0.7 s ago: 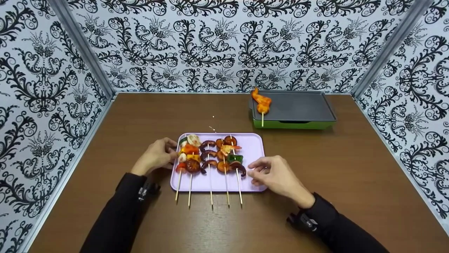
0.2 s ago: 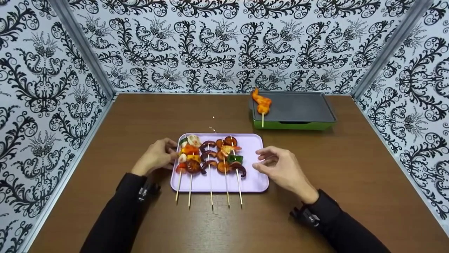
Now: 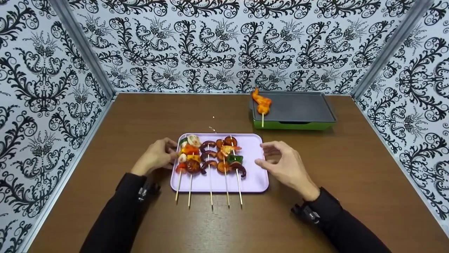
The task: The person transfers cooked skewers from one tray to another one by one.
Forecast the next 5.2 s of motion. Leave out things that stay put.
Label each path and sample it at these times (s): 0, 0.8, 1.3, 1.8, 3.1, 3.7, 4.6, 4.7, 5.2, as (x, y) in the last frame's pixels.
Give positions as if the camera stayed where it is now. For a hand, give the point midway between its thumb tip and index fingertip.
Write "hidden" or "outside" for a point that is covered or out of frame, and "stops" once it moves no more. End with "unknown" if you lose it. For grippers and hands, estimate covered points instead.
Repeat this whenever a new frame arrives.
right hand: (260, 157) (269, 133) (266, 126) (260, 122) (264, 121) (266, 124) (265, 128) stops

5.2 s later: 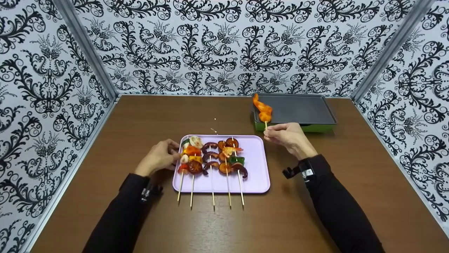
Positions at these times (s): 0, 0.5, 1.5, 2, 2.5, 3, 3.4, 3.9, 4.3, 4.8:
orange chicken wing skewer: (265, 113) (265, 115) (262, 127) (259, 138) (258, 146) (257, 154) (257, 159) (257, 163) (257, 165) (257, 167)
right hand: (267, 132) (267, 136) (265, 152) (263, 164) (264, 174) (263, 181) (264, 186) (263, 190) (262, 192) (262, 194)

